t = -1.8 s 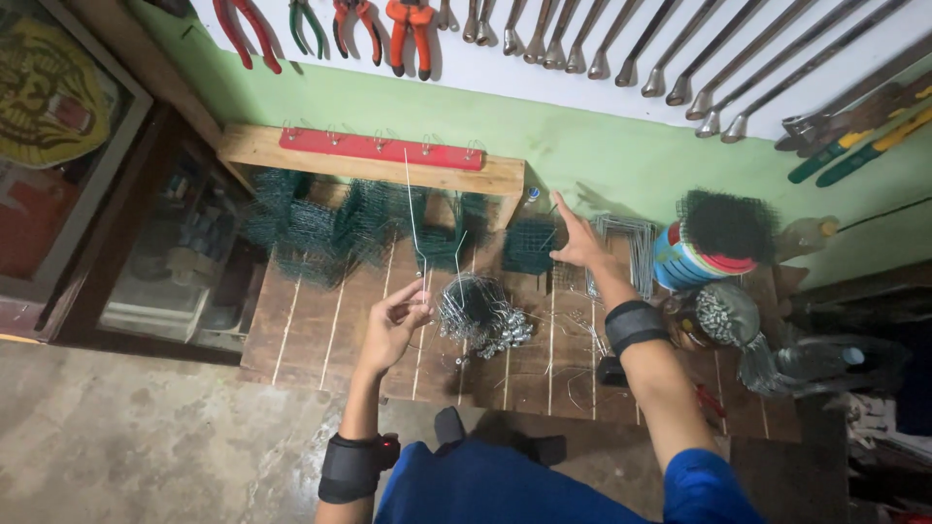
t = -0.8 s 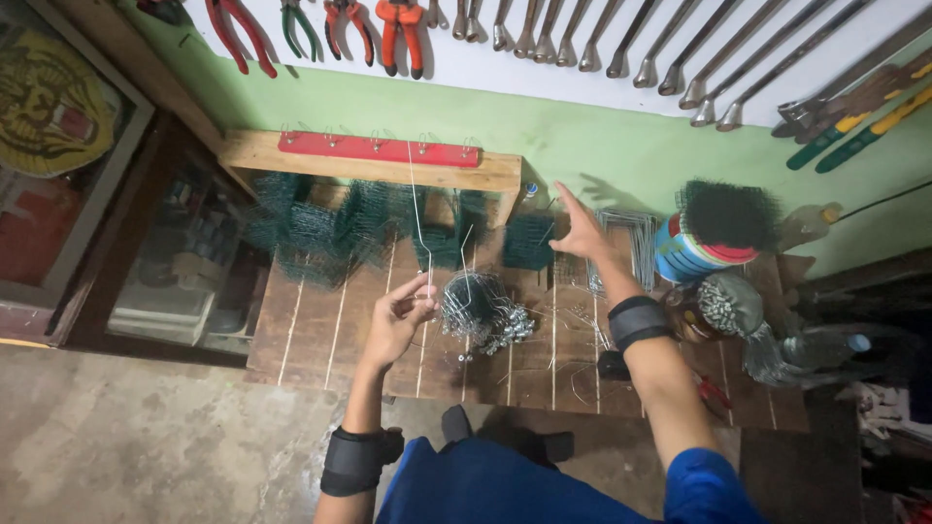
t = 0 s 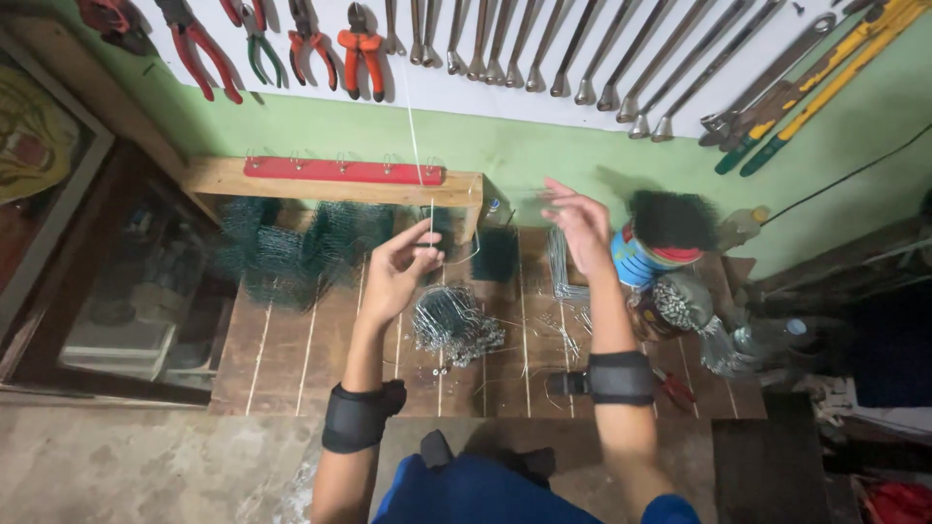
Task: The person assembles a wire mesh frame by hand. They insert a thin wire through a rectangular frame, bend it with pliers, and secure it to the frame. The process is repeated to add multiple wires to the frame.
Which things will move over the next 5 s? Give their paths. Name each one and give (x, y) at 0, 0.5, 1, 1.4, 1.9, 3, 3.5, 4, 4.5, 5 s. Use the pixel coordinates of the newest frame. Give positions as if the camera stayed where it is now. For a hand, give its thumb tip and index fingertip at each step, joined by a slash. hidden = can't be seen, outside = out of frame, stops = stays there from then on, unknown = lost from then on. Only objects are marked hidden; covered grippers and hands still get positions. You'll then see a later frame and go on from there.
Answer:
long bent silver wire: (433, 213) (519, 242) (604, 280) (642, 299) (656, 319) (645, 327) (639, 313) (653, 303) (663, 298) (645, 300)
small wire mesh panel: (521, 207) (560, 256) (619, 284) (648, 306) (663, 326) (663, 341) (661, 335) (663, 329) (659, 322) (658, 323)
left hand: (432, 253)/(429, 221) (513, 269)/(516, 236) (593, 310)/(599, 278) (633, 335)/(645, 301) (653, 335)/(657, 328) (643, 332)/(646, 330) (636, 320)/(646, 317) (685, 352)/(661, 302) (699, 348)/(632, 288) (680, 341)/(677, 320)
right hand: (558, 214)/(549, 207) (603, 261)/(603, 239) (645, 286)/(643, 276) (677, 303)/(680, 291) (694, 317)/(699, 311) (690, 337)/(687, 331) (680, 331)/(679, 330) (696, 326)/(699, 324) (698, 323)/(702, 321) (725, 323)/(720, 312)

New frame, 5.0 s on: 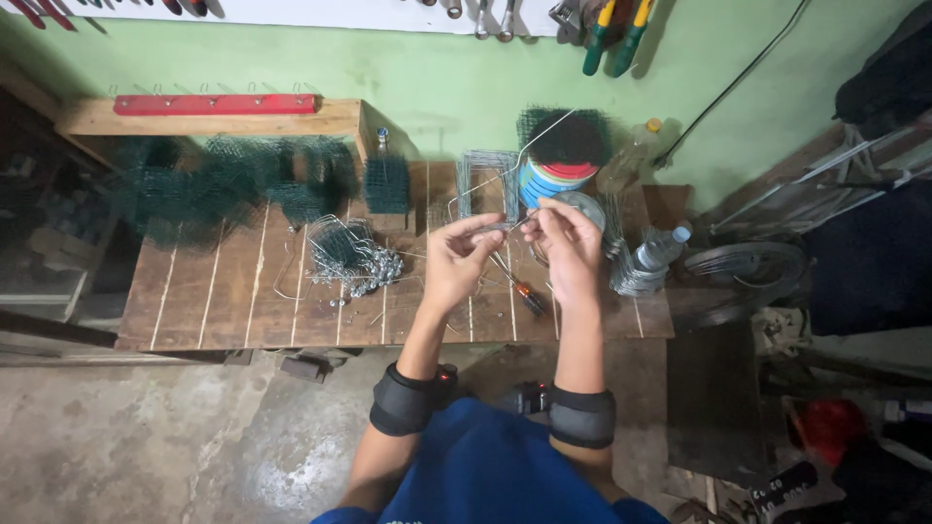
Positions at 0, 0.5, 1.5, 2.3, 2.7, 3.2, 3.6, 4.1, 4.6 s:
right hand: (545, 214)/(542, 204) (542, 219)/(539, 200) (536, 230)/(535, 217) (543, 214)/(545, 198) (540, 220)/(546, 198) (541, 221)/(555, 204) (541, 222)/(559, 209) (542, 229)/(539, 212) (548, 233)/(540, 218)

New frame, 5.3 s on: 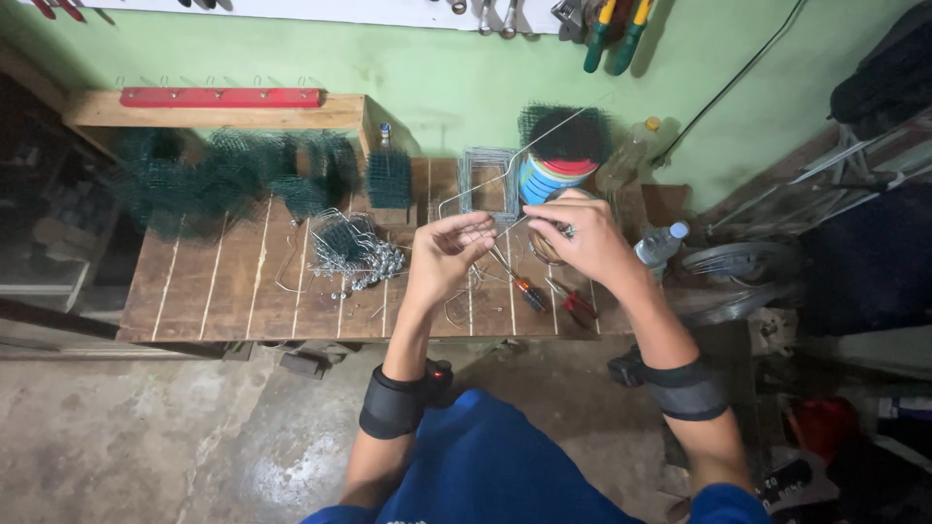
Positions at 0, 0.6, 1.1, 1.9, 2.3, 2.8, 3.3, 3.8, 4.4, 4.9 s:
long bent silver wire: (456, 196) (440, 197) (443, 202) (451, 198) (454, 191) (451, 187) (405, 190) (390, 190) (368, 177) (333, 170)
small wire mesh panel: (475, 218) (462, 218) (463, 221) (469, 216) (472, 209) (469, 201) (436, 196) (422, 193) (396, 181) (356, 173)
red-handled long-nose pliers: (574, 303) (574, 303) (574, 303) (574, 303) (574, 303) (574, 303) (559, 299) (568, 309) (485, 216) (414, 185)
left hand: (489, 241)/(487, 215) (478, 242)/(476, 217) (477, 248)/(476, 220) (481, 242)/(482, 217) (486, 236)/(486, 212) (484, 227)/(480, 205) (443, 221)/(436, 201) (426, 225)/(417, 205) (409, 218)/(403, 191) (375, 216)/(369, 189)
right hand: (532, 225)/(528, 207) (517, 227)/(513, 208) (530, 229)/(514, 216) (524, 223)/(526, 207) (532, 217)/(543, 195) (527, 209)/(550, 195) (546, 301)/(555, 292) (570, 319)/(574, 299) (485, 219)/(485, 224) (423, 194)/(430, 180)

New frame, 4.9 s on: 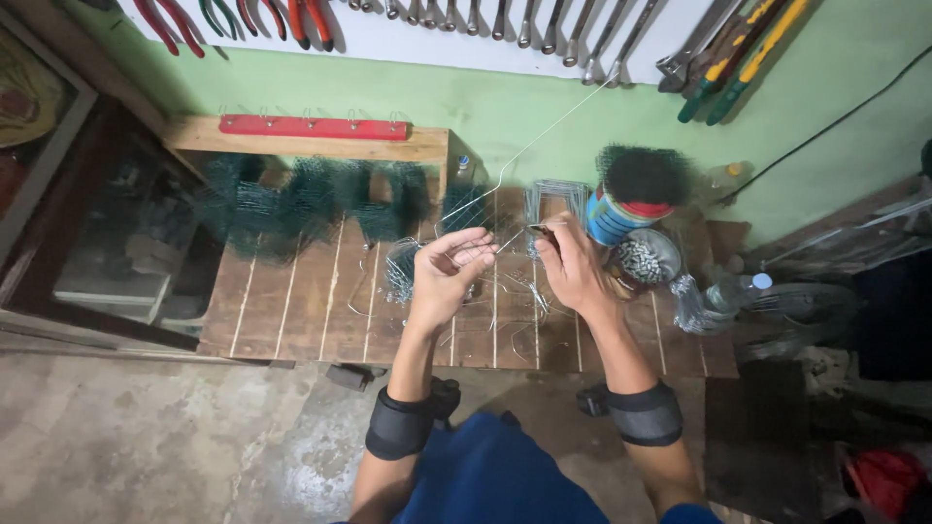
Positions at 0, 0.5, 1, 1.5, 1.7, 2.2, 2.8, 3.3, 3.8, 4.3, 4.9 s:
long bent silver wire: (453, 213) (427, 212) (445, 225) (469, 223) (445, 212) (432, 221) (430, 231) (428, 223) (437, 228) stops
small wire mesh panel: (475, 217) (450, 218) (468, 228) (491, 225) (470, 218) (452, 223) (449, 229) (451, 226) (461, 229) stops
red-handled long-nose pliers: (546, 237) (518, 242) (527, 220) (550, 212) (536, 227) (501, 265) (497, 269) (499, 268) (503, 260) (512, 250) (522, 253)
left hand: (490, 259)/(485, 232) (457, 262)/(456, 232) (458, 267)/(465, 239) (477, 259)/(485, 235) (475, 255)/(473, 227) (460, 248)/(461, 230) (454, 252)/(457, 235) (463, 256)/(461, 237) (467, 264)/(467, 239) stops
right hand: (539, 241)/(545, 227) (506, 240)/(514, 228) (507, 240)/(521, 217) (527, 230)/(544, 212) (516, 226)/(528, 212) (507, 242)/(488, 253) (505, 244)/(485, 257) (509, 245)/(491, 259) (510, 243)/(499, 258) (504, 246)/(501, 243) (509, 250)/(511, 254)

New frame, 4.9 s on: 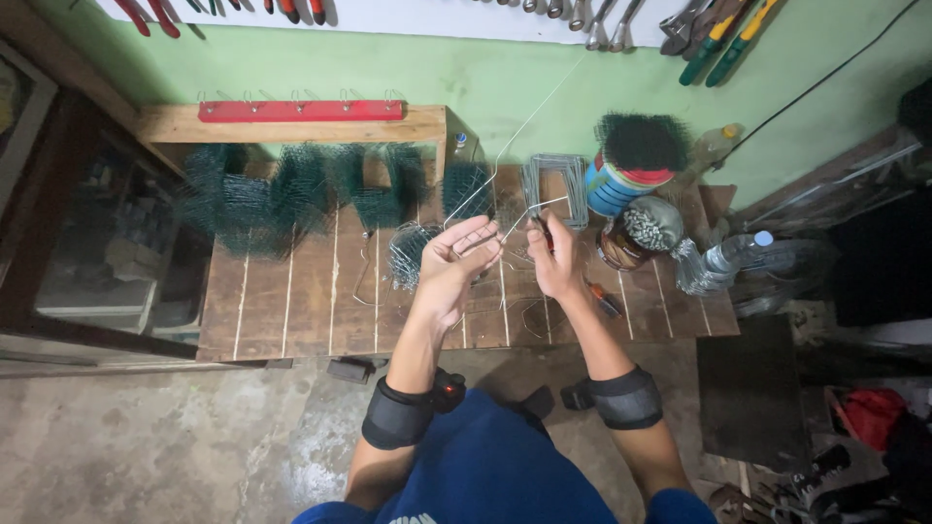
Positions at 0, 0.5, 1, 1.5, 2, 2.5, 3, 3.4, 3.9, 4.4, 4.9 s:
long bent silver wire: (457, 210) (463, 215) (468, 219) (459, 220) (462, 219) (486, 219) (482, 213) (470, 197) (478, 207) (487, 212) (486, 217)
small wire mesh panel: (484, 210) (490, 213) (492, 216) (484, 216) (491, 223) (512, 239) (513, 228) (507, 198) (493, 171) (503, 174) (506, 174)
red-handled long-nose pliers: (542, 230) (541, 232) (538, 235) (530, 232) (550, 238) (566, 227) (574, 215) (594, 196) (546, 237) (547, 250) (549, 252)
left hand: (491, 246)/(486, 219) (493, 251)/(491, 223) (493, 255)/(492, 226) (484, 252)/(484, 225) (502, 256)/(497, 236) (489, 249)/(485, 215) (485, 234)/(489, 223) (473, 205)/(474, 191) (475, 208)/(470, 201) (485, 213)/(480, 207) (488, 215)/(482, 211)
right hand: (530, 229)/(530, 232) (533, 228)/(530, 230) (536, 232)/(526, 236) (523, 236)/(521, 228) (531, 224)/(525, 227) (540, 222)/(536, 226) (544, 210)/(543, 217) (568, 174)/(576, 167) (510, 221)/(523, 203) (523, 221)/(528, 213) (525, 221)/(529, 213)

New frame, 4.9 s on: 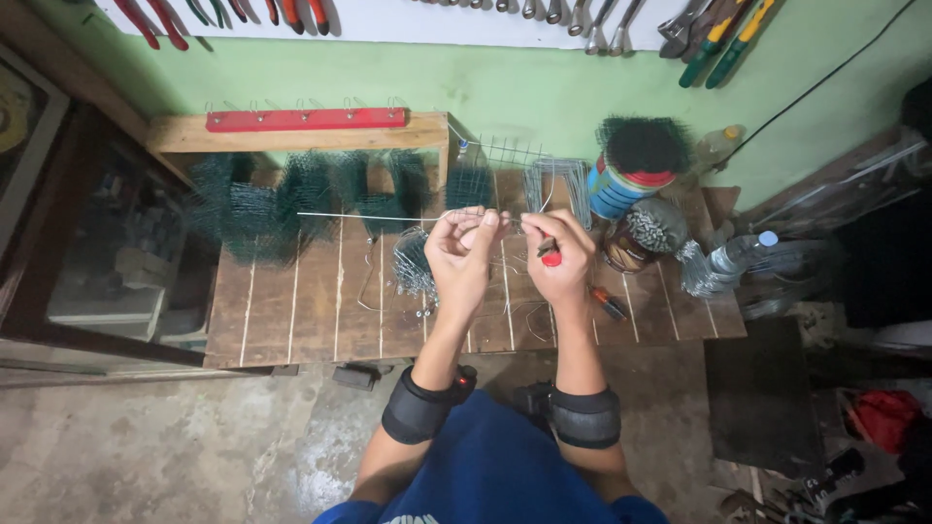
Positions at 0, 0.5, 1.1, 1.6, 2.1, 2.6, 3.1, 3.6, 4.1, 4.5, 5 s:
long bent silver wire: (488, 220) (485, 220) (488, 225) (488, 223) (492, 224) (518, 194) (527, 176) (522, 171) (526, 173) (543, 170) (594, 173)
small wire mesh panel: (507, 178) (497, 179) (488, 183) (491, 183) (511, 185) (504, 188) (491, 190) (493, 189) (495, 191) (509, 188) (553, 189)
red-handled long-nose pliers: (550, 253) (545, 254) (533, 247) (575, 225) (590, 200) (567, 242) (541, 255) (547, 251) (549, 254) (568, 262) (632, 249)
left hand: (489, 218)/(483, 214) (485, 220)/(478, 217) (484, 225)/(475, 224) (478, 221)/(472, 217) (491, 227)/(480, 209) (490, 234)/(480, 212) (496, 236)/(478, 196) (497, 234)/(476, 199) (496, 233)/(479, 204) (519, 235)/(499, 208) (569, 237)/(549, 215)
right hand: (526, 223)/(530, 215) (513, 232)/(520, 216) (523, 223)/(514, 218) (546, 208)/(545, 194) (557, 191)/(555, 193) (544, 205)/(550, 199) (520, 241)/(508, 239) (522, 243)/(523, 234) (517, 240)/(528, 231) (538, 238)/(562, 239) (592, 236)/(628, 236)

